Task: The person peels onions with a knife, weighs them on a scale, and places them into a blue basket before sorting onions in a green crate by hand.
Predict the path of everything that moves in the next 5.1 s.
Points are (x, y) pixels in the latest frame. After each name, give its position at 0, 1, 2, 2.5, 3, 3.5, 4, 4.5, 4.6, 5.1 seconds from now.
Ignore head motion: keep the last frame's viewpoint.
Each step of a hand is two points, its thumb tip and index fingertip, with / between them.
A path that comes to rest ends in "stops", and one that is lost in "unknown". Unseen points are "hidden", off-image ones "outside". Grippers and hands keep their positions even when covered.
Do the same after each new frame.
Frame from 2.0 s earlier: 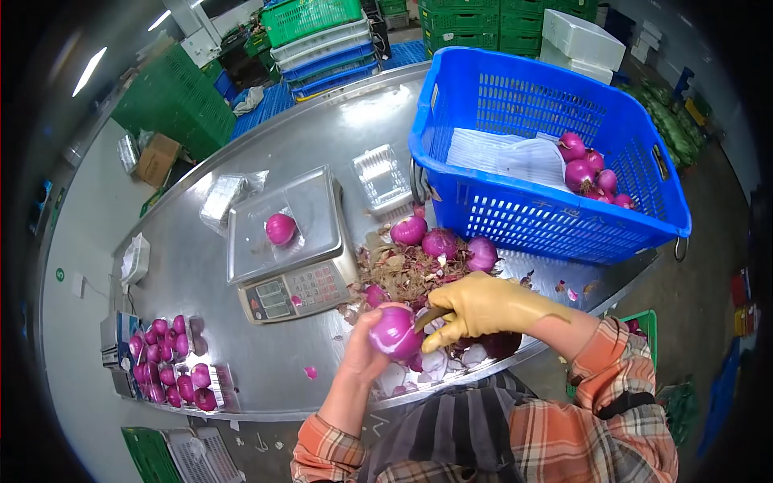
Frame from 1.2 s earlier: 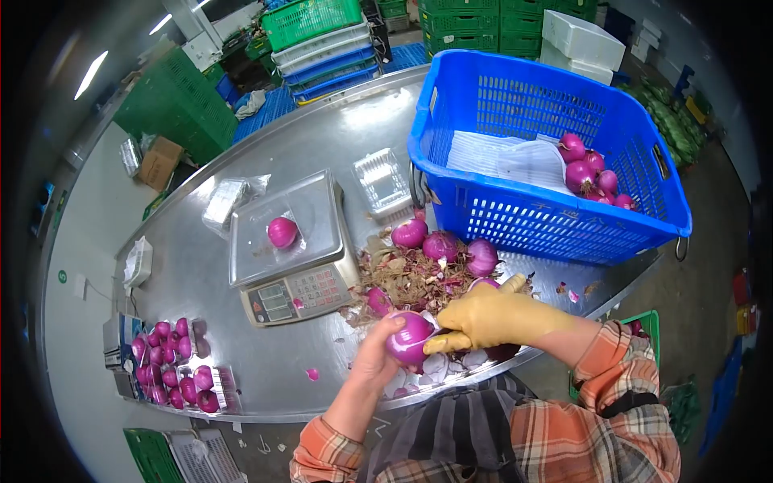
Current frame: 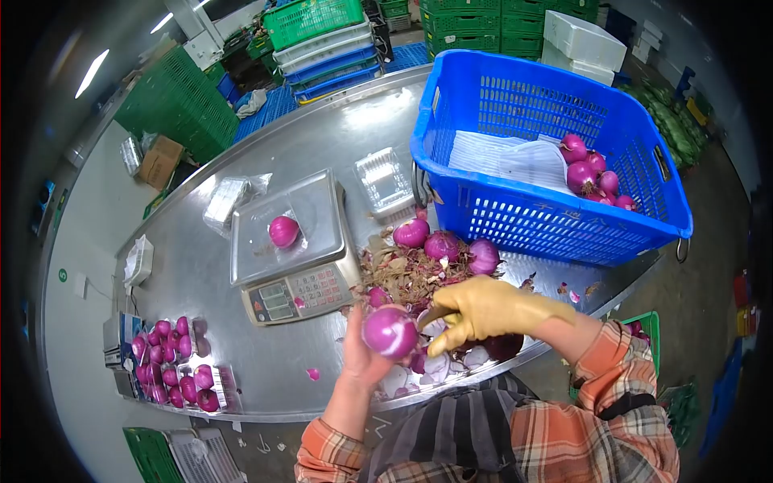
knife with wooden handle: (435, 314) (441, 346) (447, 325) (438, 318) (435, 319) (435, 357) (437, 322) (434, 299) (433, 300) (435, 292)
red onion: (390, 332) (412, 355) (412, 335) (388, 320) (396, 317) (395, 316) (401, 321) (387, 312) (389, 312) (403, 306)
left hand: (360, 306)/(399, 309) (411, 325)/(427, 334) (409, 320)/(421, 311) (345, 301)/(392, 301) (361, 307)/(396, 302) (358, 308)/(385, 290) (365, 311)/(393, 298) (353, 308)/(382, 292) (352, 307)/(382, 292) (372, 300)/(382, 286)
right hand: (435, 360)/(438, 329) (441, 381)/(447, 348) (438, 351)/(458, 325) (427, 356)/(441, 325) (415, 346)/(437, 329) (428, 384)/(446, 351) (414, 353)/(440, 331) (413, 338)/(441, 317) (409, 332)/(438, 315) (409, 317)/(419, 286)

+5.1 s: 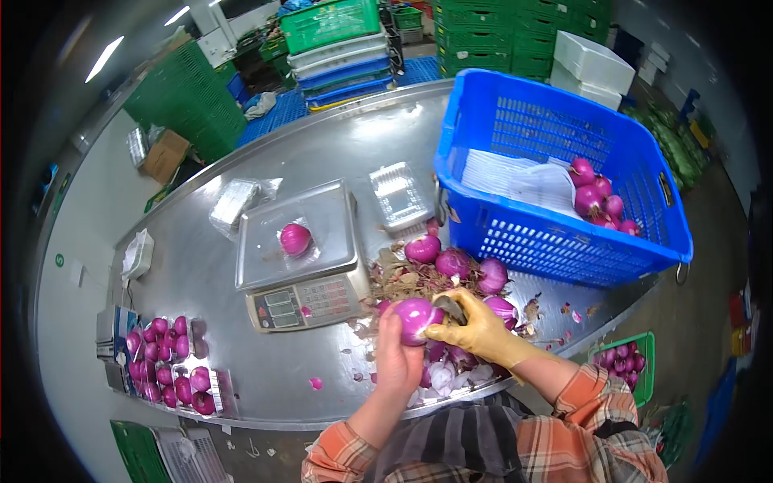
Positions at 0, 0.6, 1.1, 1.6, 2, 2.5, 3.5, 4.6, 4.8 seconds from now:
knife with wooden handle: (453, 309) (489, 357) (508, 370) (507, 360) (513, 342) (604, 316) (605, 325) (436, 355) (433, 356)
red onion: (417, 321) (285, 255) (295, 247) stops
small red onion: (295, 239) (295, 239) (295, 239) (291, 222) (303, 219) stops
red onion: (588, 199) (588, 199) (588, 199) (588, 199) (588, 199) (588, 199) (607, 190) (412, 362) (414, 365)
left hand: (391, 315)/(399, 301) (299, 254)/(274, 243) (286, 232)/(272, 226) (296, 218)/(285, 211) (287, 199)/(277, 191) (563, 147)/(570, 136) (638, 186)/(624, 179) (436, 380)/(401, 338) (436, 384)/(400, 343)
right hand: (428, 333)/(436, 303) (481, 299)/(478, 297) (516, 324)/(511, 325) (509, 330)/(503, 331) (505, 341)/(497, 326) (601, 316)/(594, 310) (600, 324)/(591, 318) (458, 355)/(441, 337) (464, 343)/(440, 319)

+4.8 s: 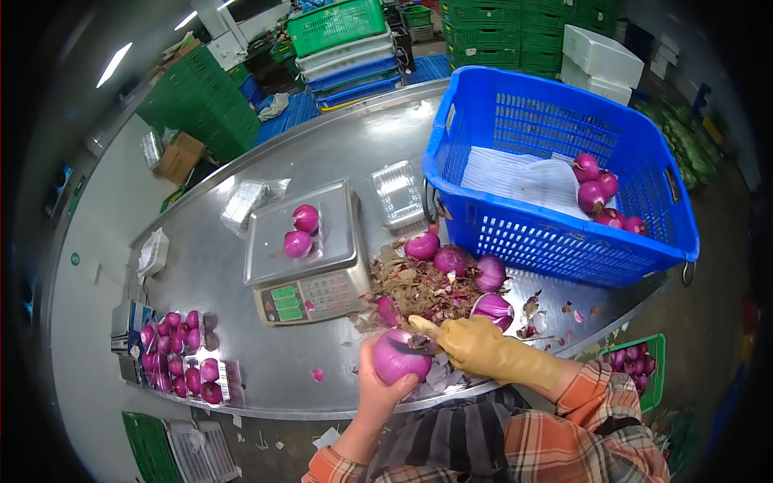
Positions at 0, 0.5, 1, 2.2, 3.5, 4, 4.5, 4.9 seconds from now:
knife with wooden handle: (419, 350) (463, 295) (422, 342) (435, 304) (263, 276) (279, 336) (240, 337) (174, 350)
red onion: (297, 244) (297, 244) (297, 244) (297, 244) (263, 343) (273, 383) (243, 387) (175, 385)
small red onion: (306, 219) (306, 219) (306, 219) (306, 219) (273, 310) (283, 360) (243, 361) (177, 366)
red onion: (401, 359) (422, 320) (411, 353) (279, 220) (247, 316) (257, 359) (219, 364) (161, 367)
clear plastic tray: (303, 235) (303, 235) (303, 235) (303, 235) (266, 326) (273, 368) (238, 372) (173, 375)
left hand: (414, 376)/(385, 336) (414, 345)/(399, 308) (386, 352)/(420, 335) (270, 206)/(264, 227) (250, 342)/(251, 338) (263, 393)/(261, 393) (229, 397)/(232, 396) (169, 392)/(170, 390)
right hand: (450, 339)/(427, 314) (439, 329)/(425, 306) (446, 337)/(410, 316) (425, 312)/(410, 306) (266, 294)/(270, 292) (281, 347)/(279, 344) (239, 349)/(236, 347) (172, 357)/(172, 355)

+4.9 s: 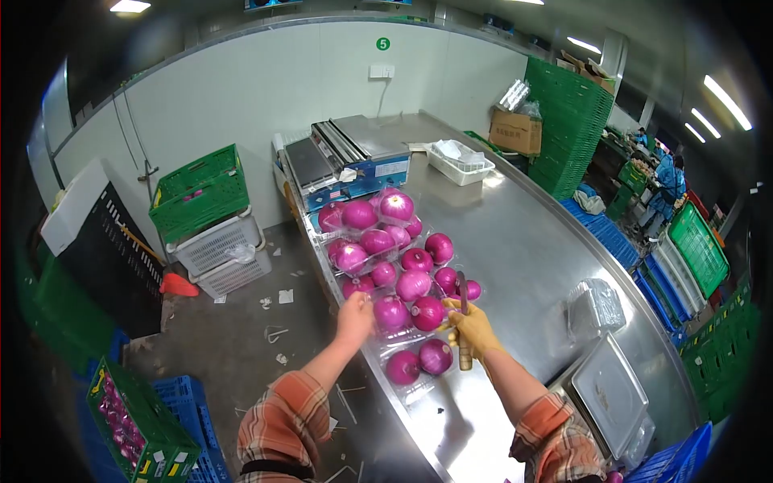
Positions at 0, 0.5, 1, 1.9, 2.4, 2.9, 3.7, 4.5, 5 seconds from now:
knife with wooden handle: (464, 314) (455, 299) (605, 461) hidden hidden hidden hidden hidden hidden
red onion: (390, 314) (374, 293) hidden hidden hidden hidden hidden hidden hidden
small red onion: (426, 313) (411, 290) hidden hidden hidden hidden hidden hidden hidden
red onion: (413, 286) (394, 270) hidden hidden hidden hidden hidden hidden hidden
clear plastic tray: (408, 309) (389, 289) hidden hidden hidden hidden hidden hidden hidden
clear plastic tray: (637, 439) (637, 439) (637, 439) (644, 440) (633, 422) hidden hidden (620, 414) (620, 414)
left hand: (371, 302)/(372, 301) (343, 290)/(341, 293) (564, 388)/(561, 390) (633, 460)/(636, 457) (632, 439)/(647, 431) unknown
right hand: (452, 315)/(446, 304) (444, 297)/(441, 292) (596, 465)/(590, 456) unknown

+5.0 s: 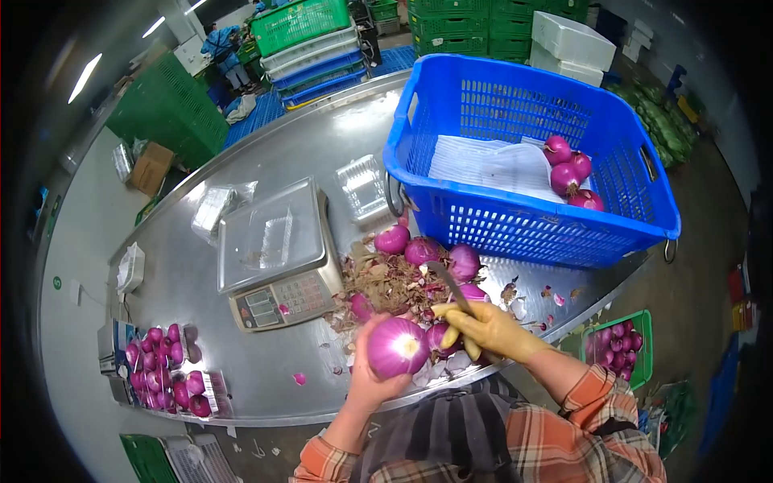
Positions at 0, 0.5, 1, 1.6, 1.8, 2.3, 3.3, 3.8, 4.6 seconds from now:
knife with wooden handle: (458, 296) (441, 322) (442, 289) (429, 332) (429, 342) (412, 342) (457, 303) (446, 306) (429, 311)
red onion: (397, 348) (399, 343) (405, 347) (406, 355) (407, 361) (406, 361) (397, 349) (408, 339) (383, 366)
left hand: (419, 377)/(389, 316) (404, 354)/(390, 320) (417, 371)/(396, 322) (419, 378)/(398, 331) (419, 382)/(401, 341) (420, 378)/(401, 344) (385, 364)/(392, 323) (419, 344)/(396, 320) (384, 367)/(380, 346)
right hand: (454, 312)/(439, 312) (439, 339)/(421, 313) (458, 313)/(445, 284) (429, 370)/(413, 322) (433, 374)/(408, 332) (429, 368)/(406, 337) (444, 326)/(437, 299) (409, 365)/(406, 317) (419, 338)/(407, 317)

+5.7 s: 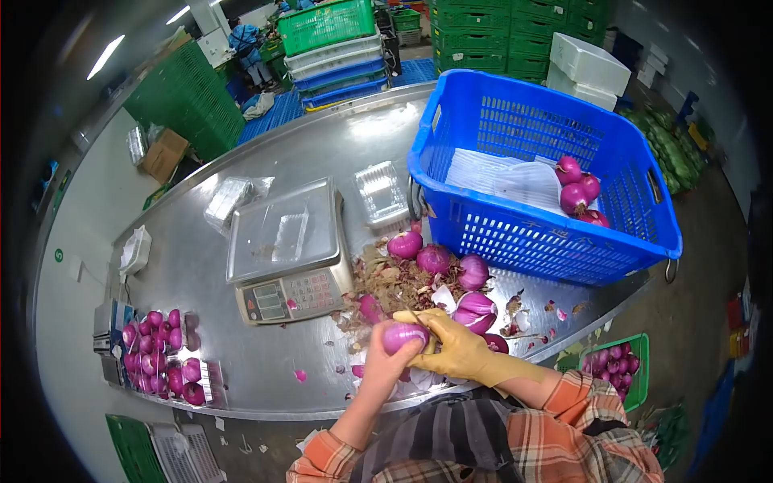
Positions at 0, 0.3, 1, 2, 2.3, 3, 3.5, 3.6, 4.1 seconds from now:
knife with wooden handle: (423, 326) (422, 331) (463, 327) (492, 343) (478, 336) (510, 337) (548, 340) (548, 340) (545, 345)
red onion: (405, 338) (401, 346) (303, 245) (279, 240) stops
red onion with stem: (405, 244) (405, 244) (405, 244) (415, 238) (386, 249) (397, 351) (515, 374) (514, 376) (501, 374)
left hand: (409, 334)/(400, 323) (412, 350)/(395, 334) (314, 249)/(300, 233) (418, 255)/(422, 226) (361, 226)/(403, 234) (405, 368)/(403, 331) (472, 383)/(481, 362) (468, 386)/(478, 369) (458, 359)/(447, 327)
right hand: (409, 364)/(402, 314) (415, 368)/(398, 327) (444, 343)/(440, 322) (484, 355)/(476, 350) (471, 343)/(469, 344) (497, 346)/(485, 350) (541, 339)/(520, 335) (540, 336)/(523, 331) (533, 343)/(521, 335)

